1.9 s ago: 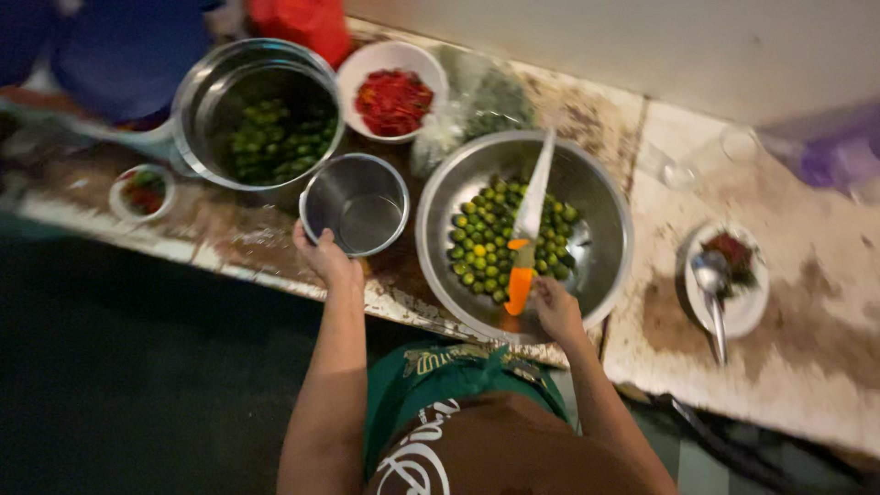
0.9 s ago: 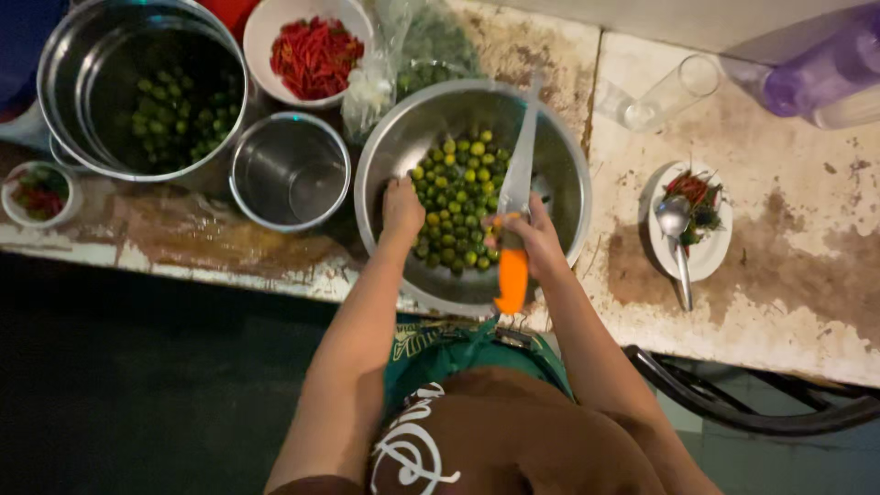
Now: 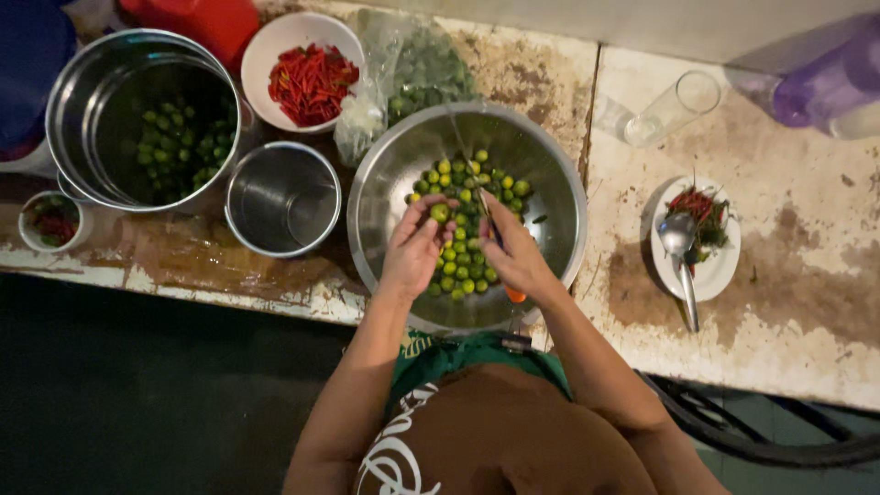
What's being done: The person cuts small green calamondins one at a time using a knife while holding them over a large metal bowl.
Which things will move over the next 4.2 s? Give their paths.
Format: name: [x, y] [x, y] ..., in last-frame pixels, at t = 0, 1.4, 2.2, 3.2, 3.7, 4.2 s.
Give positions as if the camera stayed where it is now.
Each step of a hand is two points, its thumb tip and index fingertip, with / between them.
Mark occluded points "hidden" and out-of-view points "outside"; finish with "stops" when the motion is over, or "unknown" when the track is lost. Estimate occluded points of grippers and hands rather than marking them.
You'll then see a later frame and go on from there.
long knife with orange handle: [481, 203] [418, 222] [421, 202] [419, 195] [440, 185] [445, 198]
left hand: [435, 220]/[440, 196] [448, 228]/[449, 213] [443, 223]/[444, 204] [442, 221]/[448, 218] [327, 201]/[305, 182] [436, 180]/[441, 182]
right hand: [482, 245]/[484, 191] [470, 266]/[466, 208] [465, 248]/[463, 206] [456, 237]/[461, 213] [460, 237]/[487, 180] [464, 249]/[504, 193]

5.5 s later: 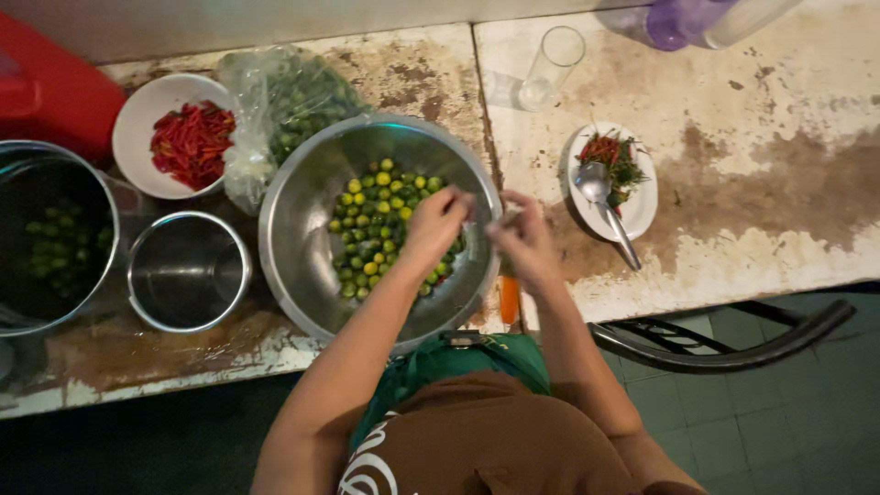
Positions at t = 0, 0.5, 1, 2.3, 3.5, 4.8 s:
long knife with orange handle: [503, 220] [663, 200] [589, 186] [438, 186] [370, 247] [408, 211]
yellowish calamondin: hidden hidden hidden [383, 205] [363, 233] [405, 228]
left hand: [467, 201]/[469, 204] [634, 187]/[637, 181] [466, 193]/[469, 172] [394, 213]/[395, 199] [374, 234]/[373, 216] [408, 233]/[411, 224]
right hand: [493, 232]/[507, 198] [646, 212]/[636, 208] [564, 207]/[564, 189] [445, 198]/[423, 191] [405, 266]/[392, 209] [416, 264]/[419, 217]

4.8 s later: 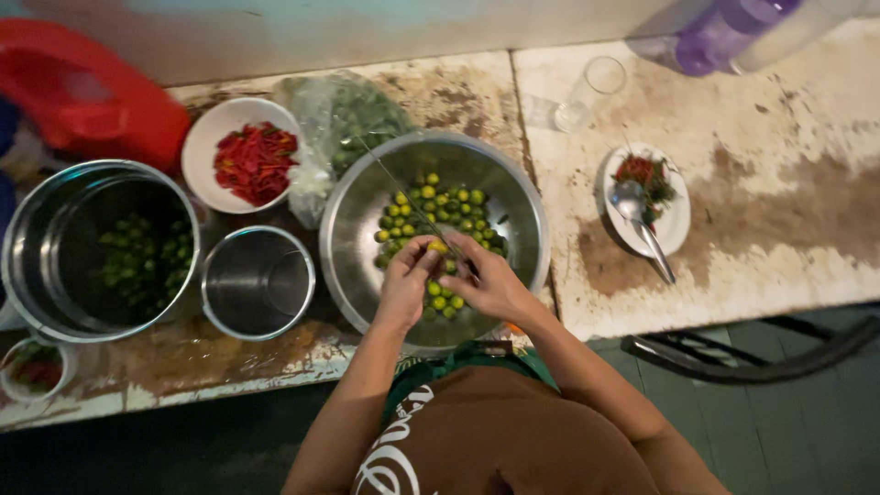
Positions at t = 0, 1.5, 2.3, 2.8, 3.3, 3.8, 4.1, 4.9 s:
long knife with orange handle: [437, 231] [685, 212] [415, 247] [417, 252] [414, 252] [440, 233] [434, 217] [462, 202]
yellowish calamondin: [436, 247] hidden [629, 238] stops
yellow-green calamondin: hidden hidden [419, 236] [420, 240] [416, 239] [403, 241] [400, 240] [384, 228]
left hand: [436, 252]/[439, 243] [402, 221]/[399, 204] [417, 248]/[412, 229] [419, 251]/[412, 234] [418, 253]/[407, 234] [406, 255]/[386, 223] [403, 255]/[386, 223] [379, 231]/[382, 216]
right hand: [446, 281]/[448, 236] [654, 227]/[673, 232] [428, 278]/[430, 230] [429, 277]/[428, 230] [429, 282]/[426, 226] [446, 267]/[437, 223] [449, 268]/[438, 222] [472, 241]/[464, 207]

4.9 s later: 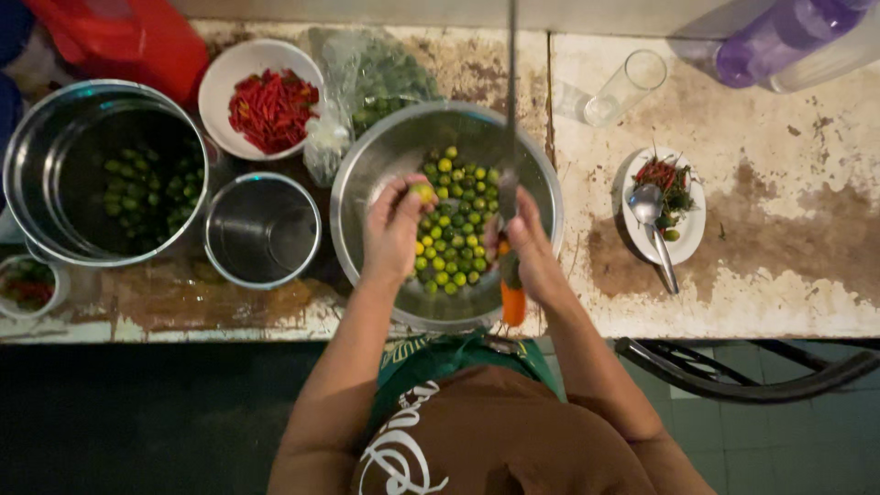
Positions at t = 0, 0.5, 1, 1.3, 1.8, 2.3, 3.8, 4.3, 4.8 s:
long knife with orange handle: [510, 179] [520, 183] [492, 206] [493, 198] [490, 194] [486, 194] [429, 219] [416, 211] [420, 200]
yellow-green calamondin: [422, 194] [386, 192] [392, 206] [404, 203] [412, 205] hidden hidden hidden hidden
left hand: [417, 196]/[421, 181] [375, 188]/[381, 190] [397, 209]/[388, 194] [407, 207]/[403, 192] [411, 209]/[410, 197] [428, 220]/[427, 208] [441, 226]/[432, 208] [432, 222]/[430, 206] [436, 229]/[429, 215]
right hand: [518, 220]/[509, 185] [522, 219]/[508, 191] [496, 221]/[487, 204] [496, 220]/[479, 207] [494, 218]/[479, 202] [489, 217]/[474, 201] [453, 253]/[450, 200] [455, 251]/[449, 203] [446, 239]/[445, 205]

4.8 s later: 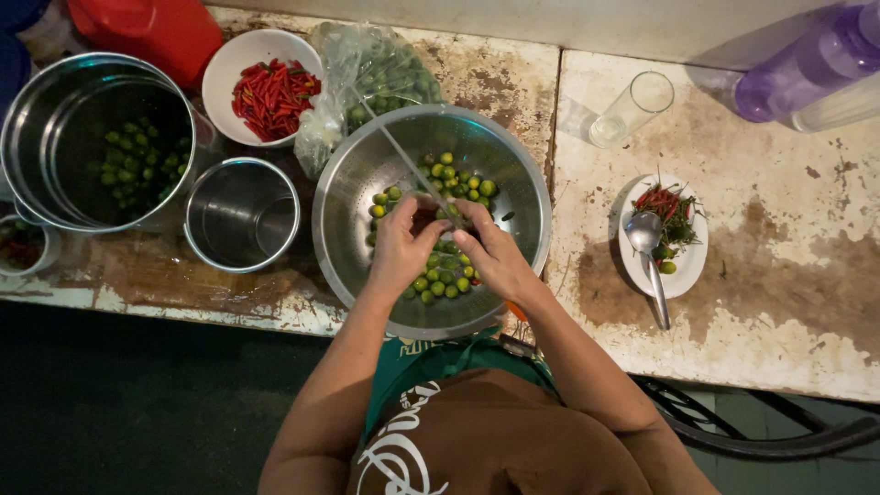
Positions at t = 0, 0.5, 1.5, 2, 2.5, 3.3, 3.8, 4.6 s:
long knife with orange handle: [432, 193] [465, 187] [445, 202] [396, 194] [389, 197] [402, 198] [401, 183] [432, 173]
small green calamondin: [448, 212] [259, 205] [260, 210] [260, 213] [260, 213] [260, 213] [260, 213] hidden
small green calamondin: hidden hidden [415, 204] [409, 190] [411, 198] [400, 200] [402, 206] [310, 180]
left hand: [445, 222]/[439, 209] [273, 215]/[248, 199] [421, 216]/[417, 192] [409, 203]/[406, 182] [406, 209]/[408, 193] [401, 212]/[402, 198] [400, 220]/[400, 202] [325, 195]/[316, 171]
right hand: [454, 233]/[456, 200] [474, 224]/[466, 191] [453, 212]/[441, 188] [421, 234]/[428, 180] [415, 239]/[422, 190] [416, 232]/[418, 194] [420, 215]/[412, 205] [450, 193]/[417, 187]

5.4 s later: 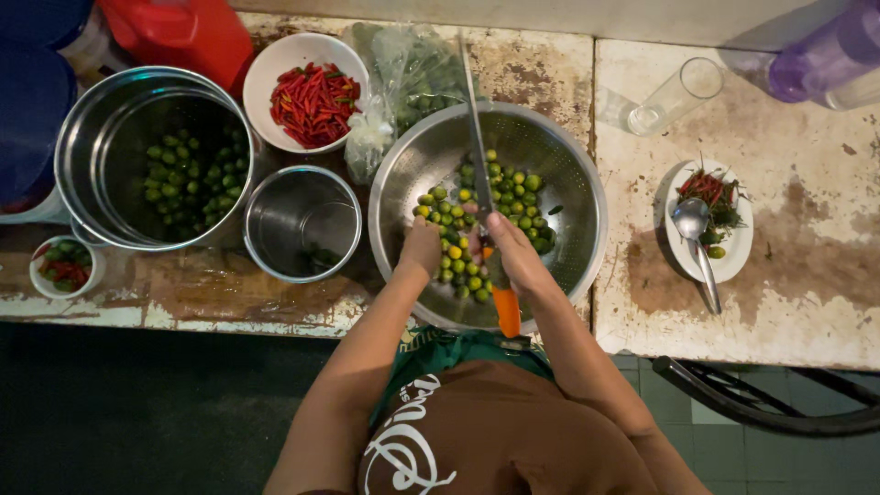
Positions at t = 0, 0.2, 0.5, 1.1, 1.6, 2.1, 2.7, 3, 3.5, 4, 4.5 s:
long knife with orange handle: [485, 195] [490, 187] [488, 191] [480, 201] [445, 212] [442, 212] [471, 211] [485, 183] [497, 180] [501, 180] [472, 197]
small green calamondin: hidden hidden [444, 222] [458, 214] [464, 212] [458, 211] [472, 216] [475, 217] [449, 205] [430, 203] [423, 206]
left hand: [434, 242]/[437, 239] [445, 257]/[440, 237] [464, 229]/[463, 212] [459, 226]/[458, 200] [461, 222]/[458, 203] [451, 216]/[451, 203] [470, 224]/[462, 207] [477, 229]/[471, 206] [441, 207]/[454, 205] [418, 200]/[441, 209] [420, 214]/[416, 202]
right hand: [494, 215]/[467, 209] [497, 214]/[471, 209] [492, 220]/[471, 209] [486, 238]/[484, 198] [470, 253]/[477, 197] [471, 253]/[472, 201] [481, 233]/[476, 205] [506, 221]/[480, 210] [518, 226]/[477, 198] [516, 224]/[482, 198] [484, 235]/[462, 212]

